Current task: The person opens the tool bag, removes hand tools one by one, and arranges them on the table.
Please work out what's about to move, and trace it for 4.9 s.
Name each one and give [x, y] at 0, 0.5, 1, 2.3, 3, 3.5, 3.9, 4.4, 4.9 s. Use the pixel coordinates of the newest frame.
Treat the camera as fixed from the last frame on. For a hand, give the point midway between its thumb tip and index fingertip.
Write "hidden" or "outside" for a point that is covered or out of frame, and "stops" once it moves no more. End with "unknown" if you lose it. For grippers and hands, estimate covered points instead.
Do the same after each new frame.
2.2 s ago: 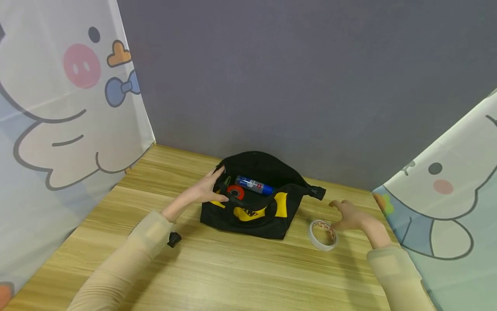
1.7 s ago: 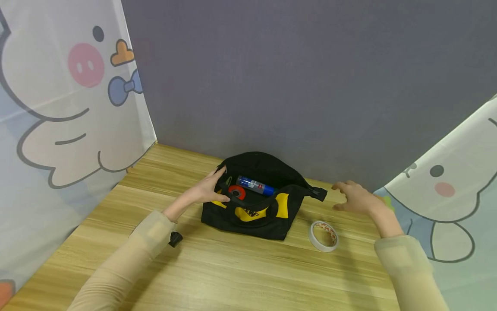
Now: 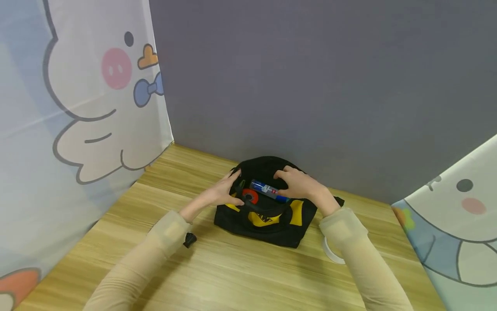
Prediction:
right hand: [275, 189] [261, 196] [256, 198] [244, 196] unknown

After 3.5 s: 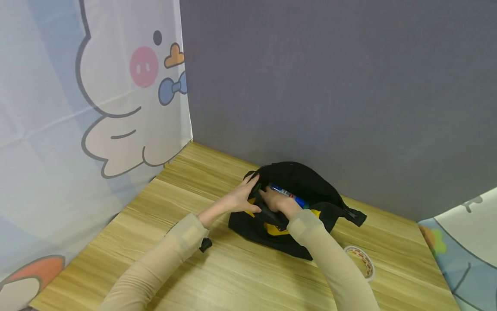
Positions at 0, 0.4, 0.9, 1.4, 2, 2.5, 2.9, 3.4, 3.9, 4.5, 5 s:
orange tape roll: hidden hidden [265, 199] [270, 202] [280, 199] [291, 195] [299, 192] [313, 191] [339, 196] [365, 208] [380, 219]
right hand: [259, 199] [259, 200] [262, 201] [267, 200] [278, 202] [289, 199] [298, 196] [312, 195] [340, 201] [364, 212] [378, 222]

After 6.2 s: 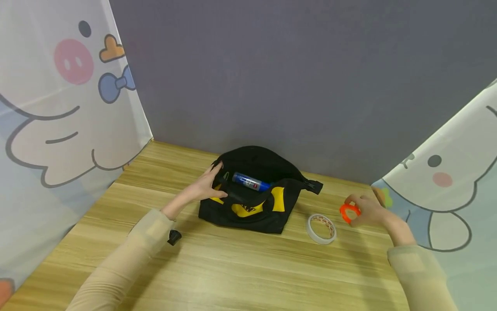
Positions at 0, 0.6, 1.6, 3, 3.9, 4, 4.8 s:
orange tape roll: [351, 214] [352, 224] [349, 233] [346, 236] stops
right hand: [352, 219] [354, 230] [351, 240] [350, 242] [346, 216] [344, 211] [306, 177]

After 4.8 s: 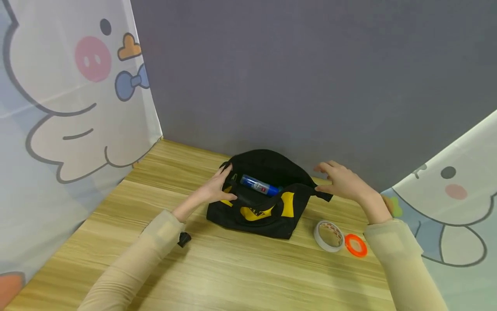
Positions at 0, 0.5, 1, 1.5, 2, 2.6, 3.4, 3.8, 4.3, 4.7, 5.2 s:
right hand: [319, 183] [284, 174] [262, 181] [255, 188] [253, 188] [254, 185] [256, 185] [256, 185] [254, 186] [254, 188] [257, 190]

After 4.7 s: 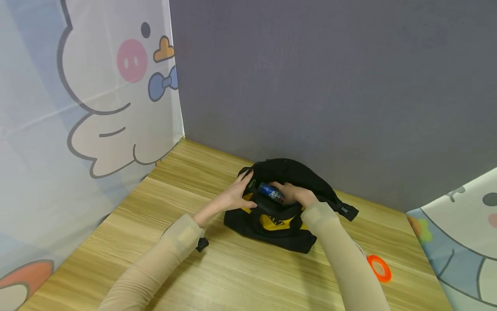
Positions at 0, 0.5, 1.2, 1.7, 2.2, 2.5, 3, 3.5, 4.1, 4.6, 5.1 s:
glue bottle with blue cap: [276, 195] [278, 197] [276, 194] [271, 188] [266, 184] [265, 183] [265, 184] [268, 184] [278, 183] [293, 178] [313, 183]
right hand: [275, 196] [278, 199] [280, 197] [272, 185] [263, 180] [262, 178] [263, 181] [264, 183] [277, 177] [293, 172] [316, 176]

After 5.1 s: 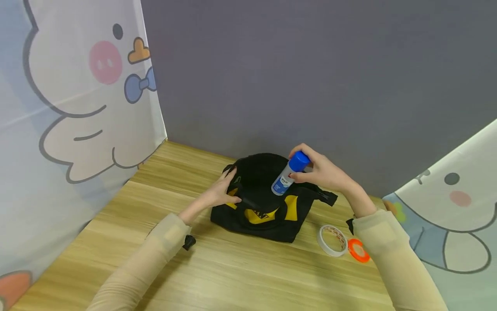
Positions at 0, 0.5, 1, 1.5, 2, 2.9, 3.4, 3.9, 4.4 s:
glue bottle with blue cap: [290, 174] [316, 187] [338, 203] [353, 216] [363, 219] [363, 218] [358, 219] stops
right hand: [292, 168] [320, 181] [343, 198] [358, 213] [368, 217] [369, 216] [365, 217] stops

